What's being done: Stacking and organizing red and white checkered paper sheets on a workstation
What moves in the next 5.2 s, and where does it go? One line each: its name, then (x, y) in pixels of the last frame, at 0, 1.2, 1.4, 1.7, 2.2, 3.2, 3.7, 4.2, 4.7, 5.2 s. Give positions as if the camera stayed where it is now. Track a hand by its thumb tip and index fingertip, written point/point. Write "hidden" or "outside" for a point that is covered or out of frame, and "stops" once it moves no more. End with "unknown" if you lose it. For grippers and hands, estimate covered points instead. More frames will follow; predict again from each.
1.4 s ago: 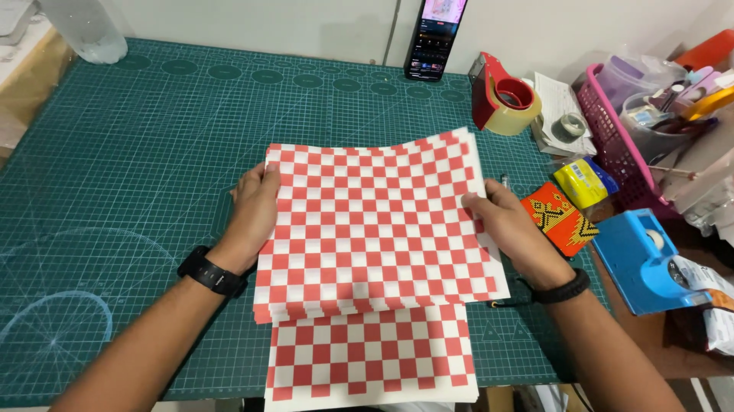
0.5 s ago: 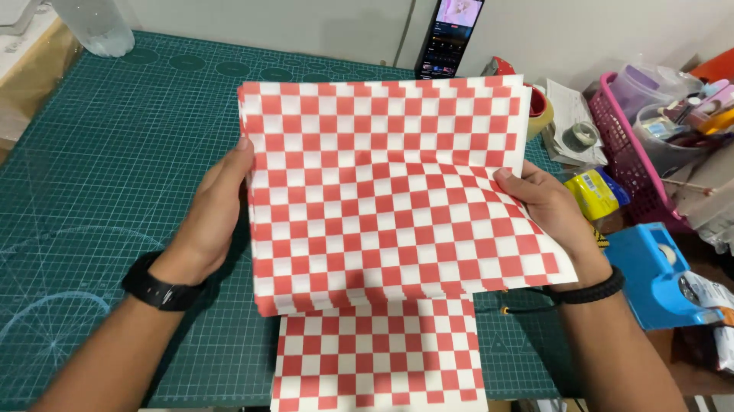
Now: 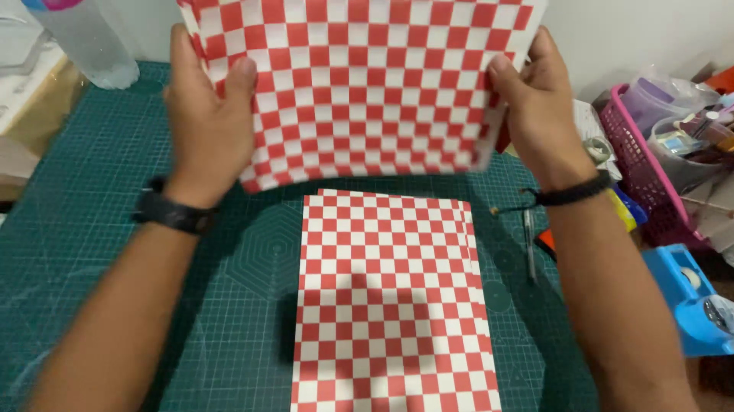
stack of red and white checkered paper: (367, 80) (350, 90) (350, 93) (351, 78) (345, 105) (351, 104) (359, 64) (358, 85) (361, 79) (362, 74)
left hand: (250, 63)/(229, 41) (270, 92)/(252, 77) (269, 91)/(249, 78) (272, 94)/(258, 77) (266, 103)/(248, 68) (262, 111)/(252, 87) (261, 92)/(251, 79) (275, 104)/(262, 93) (279, 98)/(268, 94) (275, 95)/(266, 90)
right hand: (495, 60)/(498, 38) (438, 99)/(444, 78) (436, 102)/(444, 79) (432, 101)/(437, 80) (429, 107)/(437, 86) (431, 113)/(434, 90) (439, 95)/(455, 59) (434, 109)/(450, 76) (430, 103)/(445, 76) (431, 98)/(443, 73)

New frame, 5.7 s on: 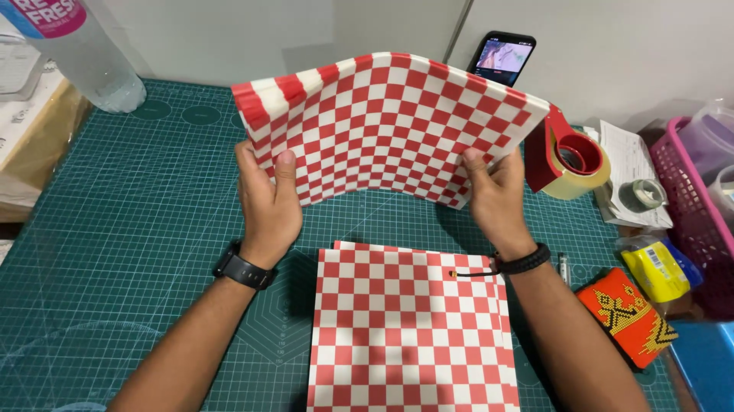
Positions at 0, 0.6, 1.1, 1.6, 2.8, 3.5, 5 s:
stack of red and white checkered paper: (384, 126) (383, 130) (345, 120) (343, 155) (341, 148) stops
left hand: (284, 151)/(274, 146) (288, 154)/(275, 140) (261, 115)/(250, 106) (278, 139)/(272, 137) (286, 181)/(272, 100) (267, 200)/(254, 153) (273, 206)/(257, 177)
right hand: (469, 148)/(481, 119) (466, 152)/(475, 123) (432, 116)/(457, 90) (409, 148)/(429, 126) (404, 144)/(428, 127) (402, 147)/(426, 127) (424, 216)/(419, 186)

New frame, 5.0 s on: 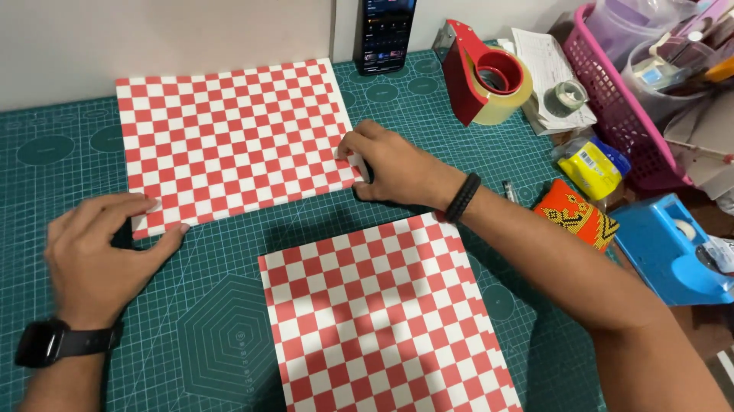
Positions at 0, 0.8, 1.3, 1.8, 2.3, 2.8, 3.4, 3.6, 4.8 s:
left hand: (184, 233)/(148, 206) (180, 227)/(151, 212) (176, 225)/(151, 212) (178, 232)/(149, 212) (168, 212)/(153, 217) (144, 134)/(132, 109) (148, 119)/(141, 102) (152, 117)/(145, 103) (117, 110)/(77, 83)
right hand: (358, 191)/(343, 159) (358, 189)/(347, 169) (360, 189)/(348, 166) (361, 187)/(353, 172) (362, 177)/(355, 173) stops

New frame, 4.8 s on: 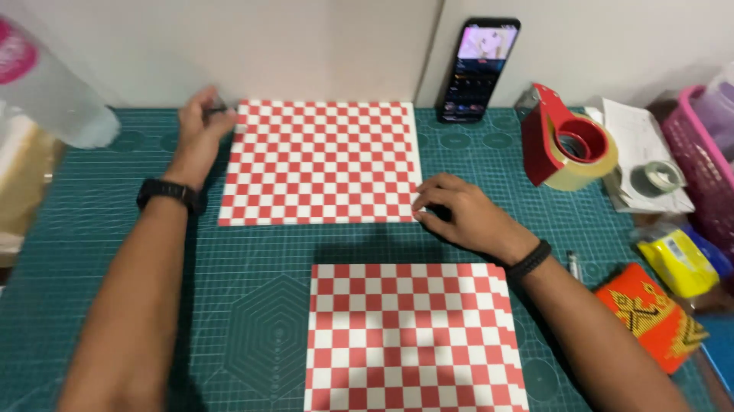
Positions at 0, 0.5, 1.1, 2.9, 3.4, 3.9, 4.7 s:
stack of red and white checkered paper: (322, 159) (326, 158) (324, 158) (361, 168) stops
left hand: (234, 121)/(213, 97) (247, 233)/(225, 177) (242, 225)/(239, 216) unknown
right hand: (417, 218)/(416, 211) (420, 225)/(416, 210) (419, 221)/(417, 209) outside outside outside outside

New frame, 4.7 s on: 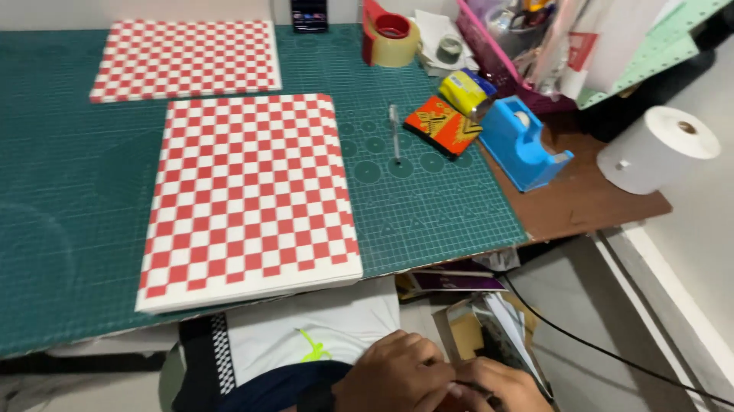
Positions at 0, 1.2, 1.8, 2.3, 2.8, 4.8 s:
orange and black snack bag: (461, 398) (434, 397) (448, 347) (522, 357) (566, 365) outside
left hand: (450, 379)/(444, 375) (449, 343)/(434, 354) (427, 306)/(422, 320) (413, 299)/(410, 306) (416, 303)/(417, 316) unknown
right hand: (454, 385)/(451, 384) (442, 362)/(447, 371) (482, 349)/(465, 343) (588, 369)/(570, 364) (642, 368)/(620, 361) (437, 22)/(434, 10)

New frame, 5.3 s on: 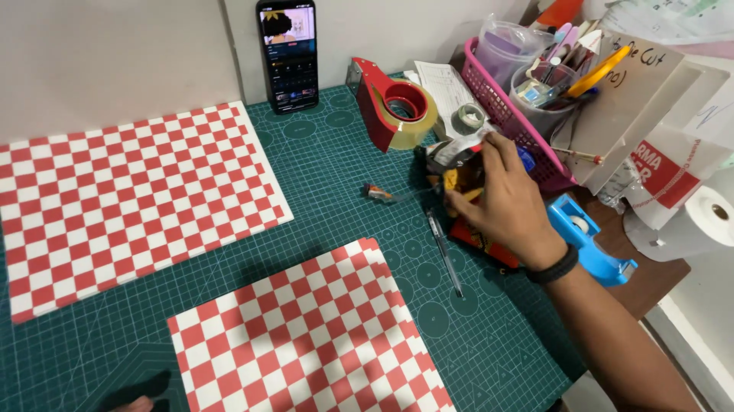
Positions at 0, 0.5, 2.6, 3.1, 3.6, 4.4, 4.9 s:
orange and black snack bag: (459, 166) (465, 159) (427, 79) stops
right hand: (449, 193)/(477, 145) (455, 179)/(493, 128) unknown

